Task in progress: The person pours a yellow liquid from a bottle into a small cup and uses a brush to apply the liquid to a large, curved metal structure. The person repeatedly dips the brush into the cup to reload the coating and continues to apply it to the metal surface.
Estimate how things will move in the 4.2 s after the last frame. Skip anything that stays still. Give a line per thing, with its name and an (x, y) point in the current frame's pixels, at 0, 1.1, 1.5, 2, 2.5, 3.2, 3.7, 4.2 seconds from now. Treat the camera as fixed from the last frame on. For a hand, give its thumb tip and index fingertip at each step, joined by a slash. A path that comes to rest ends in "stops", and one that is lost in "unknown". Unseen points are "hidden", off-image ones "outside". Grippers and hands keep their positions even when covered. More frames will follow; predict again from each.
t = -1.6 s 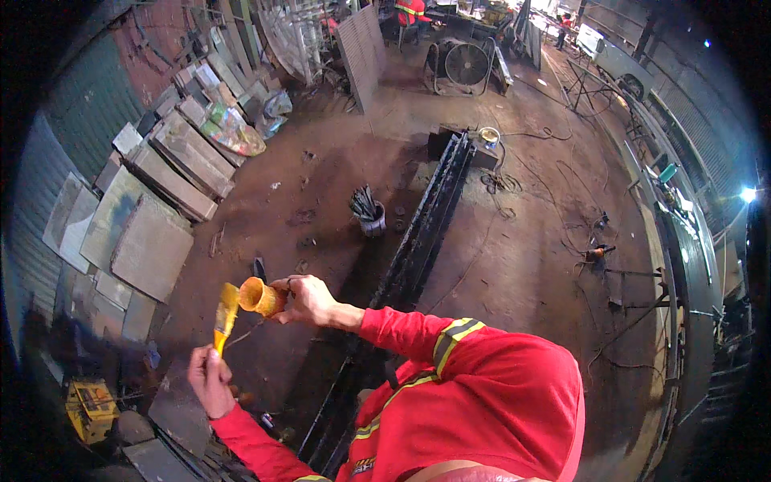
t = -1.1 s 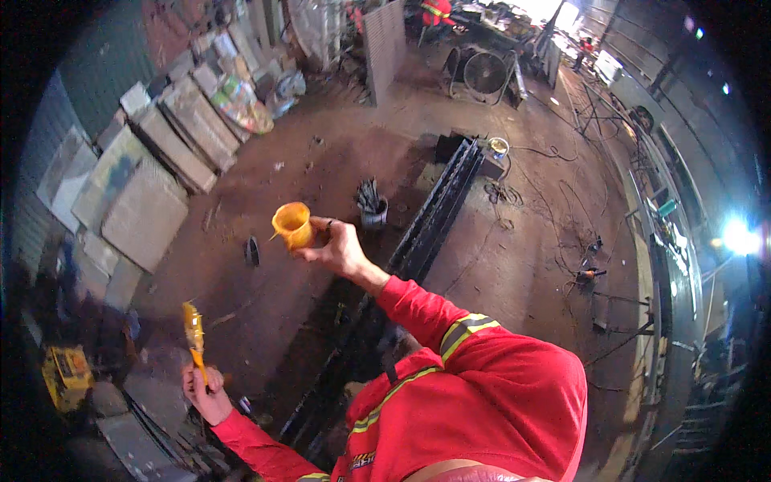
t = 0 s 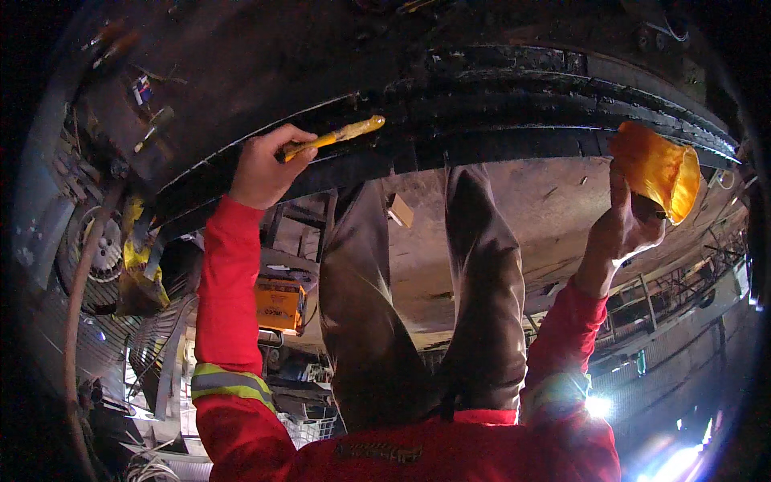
yellow-handled paintbrush: (331, 137) (358, 156) (358, 130) (343, 131) (356, 138) (301, 148) (299, 162) (339, 143)
small orange-yellow plastic cup: (655, 170) (614, 161) (613, 158) (608, 153) (597, 153) (579, 148) (558, 146) (562, 148)
left hand: (313, 151)/(312, 138) (341, 171)/(338, 161) (338, 148)/(334, 138) (327, 144)/(320, 136) (340, 154)/(334, 143) (266, 167)/(266, 158) (282, 177)/(280, 169) (326, 160)/(321, 150)
right hand: (618, 166)/(641, 159) (570, 165)/(604, 156) (575, 166)/(605, 152) (569, 162)/(596, 150) (555, 161)/(584, 148) (534, 160)/(569, 140) (511, 166)/(552, 141) (516, 167)/(555, 143)

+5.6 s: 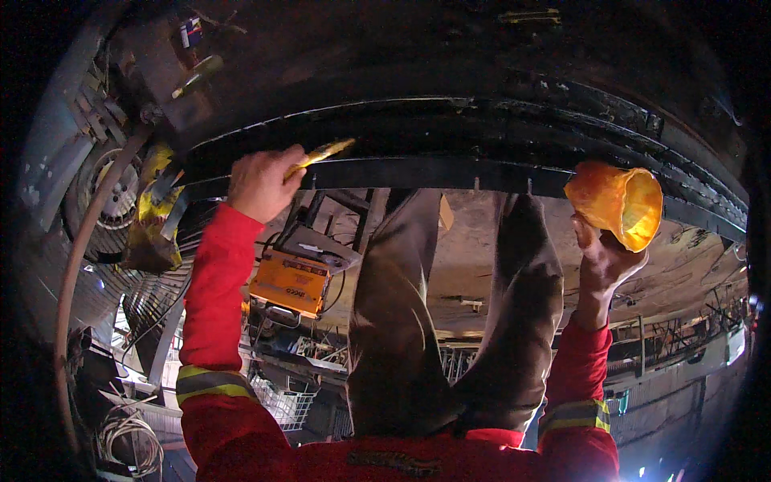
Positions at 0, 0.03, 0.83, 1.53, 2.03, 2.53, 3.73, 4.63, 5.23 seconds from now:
yellow-handled paintbrush: (313, 158) (307, 157) (275, 153) (251, 181) (248, 146) (265, 169) (264, 158) (269, 170) (289, 175)
small orange-yellow plastic cup: (616, 204) (614, 202) (544, 183) (496, 173) (489, 176) (488, 179) (498, 185) (498, 192) (519, 192)
left hand: (307, 166)/(302, 159) (302, 164)/(297, 157) (267, 166)/(263, 158) (235, 196)/(238, 184) (235, 160)/(234, 150) (252, 173)/(248, 176) (253, 166)/(249, 164) (254, 187)/(254, 173) (273, 198)/(274, 184)
right hand: (570, 217)/(612, 195) (568, 215)/(610, 193) (489, 201)/(547, 170) (447, 199)/(497, 161) (438, 201)/(488, 165) (435, 205)/(488, 172) (452, 207)/(502, 181) (453, 216)/(483, 185) (467, 212)/(511, 183)

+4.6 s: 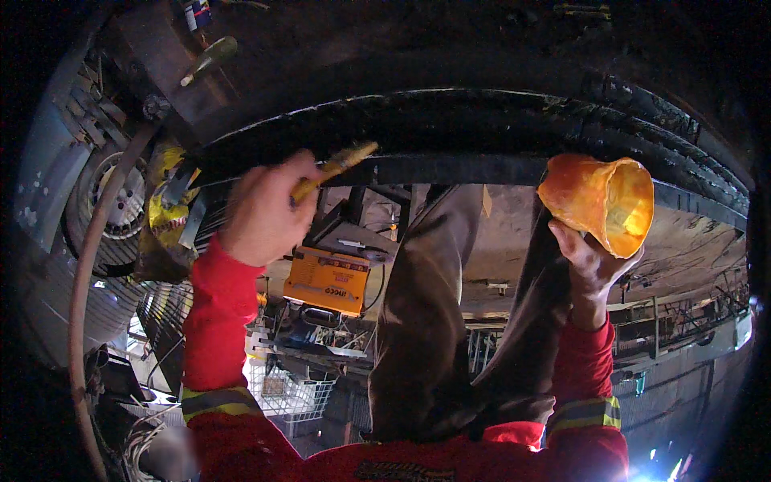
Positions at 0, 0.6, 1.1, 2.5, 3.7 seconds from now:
yellow-handled paintbrush: (333, 169) (360, 175) (383, 175) (290, 161) (473, 160)
small orange-yellow plastic cup: (599, 202) (609, 199) (618, 197) (594, 184) (651, 228)
left hand: (313, 190)/(313, 173) (340, 203)/(343, 185) (363, 204)/(374, 182) (273, 182)/(275, 167) (451, 173)/(462, 155)
right hand: (549, 222)/(588, 196) (553, 215)/(609, 193) (571, 213)/(618, 186) (555, 205)/(591, 180) (604, 248)/(643, 214)

